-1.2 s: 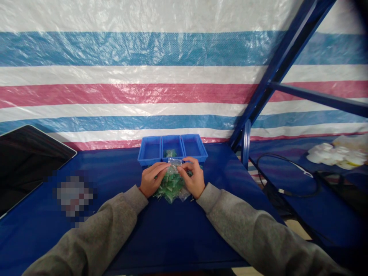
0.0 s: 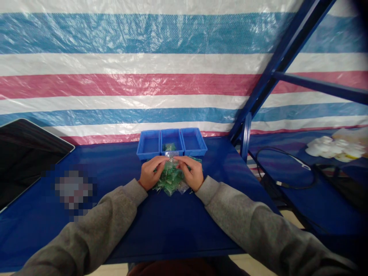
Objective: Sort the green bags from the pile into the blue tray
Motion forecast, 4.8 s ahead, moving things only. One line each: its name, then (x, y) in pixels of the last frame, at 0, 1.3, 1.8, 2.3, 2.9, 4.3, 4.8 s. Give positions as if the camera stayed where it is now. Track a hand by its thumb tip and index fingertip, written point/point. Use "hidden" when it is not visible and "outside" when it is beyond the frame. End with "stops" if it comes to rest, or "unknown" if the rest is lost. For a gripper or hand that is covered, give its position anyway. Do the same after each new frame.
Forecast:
small clear plastic bag: (171, 156) (170, 161) (170, 161) (170, 161) (188, 142) stops
right hand: (181, 163)/(174, 160) (175, 165)/(172, 163) (176, 165)/(174, 165) (175, 166)/(173, 166) (190, 147)/(188, 150) (175, 168)/(170, 170) (182, 158)/(181, 160)

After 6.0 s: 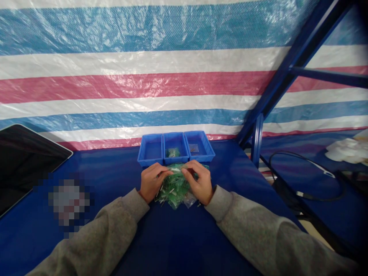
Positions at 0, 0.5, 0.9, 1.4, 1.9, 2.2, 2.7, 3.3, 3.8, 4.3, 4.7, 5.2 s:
left hand: (172, 171)/(170, 175) (169, 171)/(172, 171) (171, 172)/(171, 170) (169, 171)/(169, 166) (167, 173)/(172, 165) (171, 174)/(173, 164) (169, 173)/(171, 172) (167, 172)/(173, 168) (167, 172)/(171, 169) stops
right hand: (185, 171)/(182, 173) (185, 170)/(183, 171) (184, 170)/(181, 171) (184, 170)/(182, 160) (189, 169)/(179, 163) (185, 171)/(178, 165) (184, 172)/(182, 172) (186, 170)/(181, 170) (185, 170)/(182, 173) (185, 171)/(181, 170) (186, 171)/(183, 171) (185, 172)/(182, 174)

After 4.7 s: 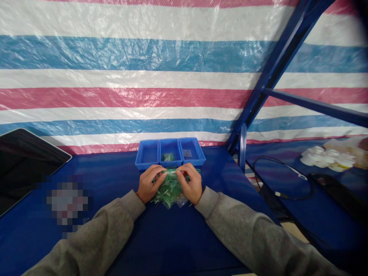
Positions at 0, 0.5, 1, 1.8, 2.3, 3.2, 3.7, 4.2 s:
left hand: (165, 175)/(166, 172) (165, 175)/(166, 173) (163, 174)/(164, 173) (164, 174)/(166, 173) (168, 178)/(163, 163) (165, 176)/(168, 171) stops
right hand: (179, 173)/(177, 174) (179, 174)/(176, 176) (175, 176)/(173, 175) (175, 175)/(174, 174) (177, 172)/(180, 164) (178, 174)/(175, 174) (175, 175)/(173, 172) (177, 174)/(175, 175)

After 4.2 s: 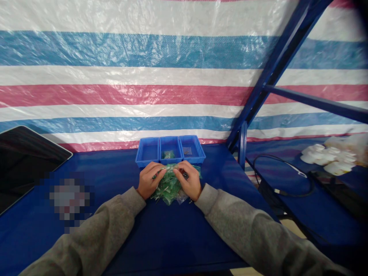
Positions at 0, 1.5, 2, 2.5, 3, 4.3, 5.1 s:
left hand: (165, 172)/(167, 170) (166, 173)/(166, 171) (164, 171)/(165, 168) (161, 170)/(166, 167) (167, 180)/(169, 170) (164, 172)/(162, 162) (164, 171)/(165, 171)
right hand: (177, 171)/(175, 172) (176, 171)/(173, 171) (178, 171)/(177, 169) (179, 170)/(172, 165) (178, 170)/(174, 169) (174, 173)/(176, 178) (175, 172)/(177, 164)

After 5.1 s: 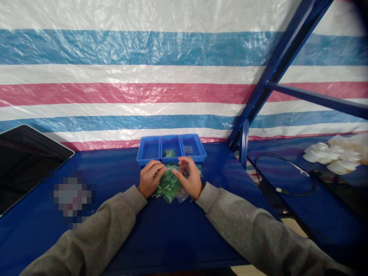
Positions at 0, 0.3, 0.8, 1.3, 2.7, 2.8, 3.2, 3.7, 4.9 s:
left hand: (165, 170)/(166, 170) (165, 172)/(167, 171) (165, 171)/(167, 170) (168, 172)/(165, 162) (165, 171)/(169, 169) (165, 171)/(169, 169) (167, 172)/(170, 170) (164, 172)/(168, 164) (165, 171)/(167, 170)
right hand: (176, 171)/(178, 163) (177, 171)/(175, 171) (175, 172)/(174, 172) (178, 170)/(179, 159) (179, 170)/(175, 168) (178, 169)/(175, 169) (178, 170)/(175, 168) (180, 168)/(180, 163) (177, 172)/(175, 170)

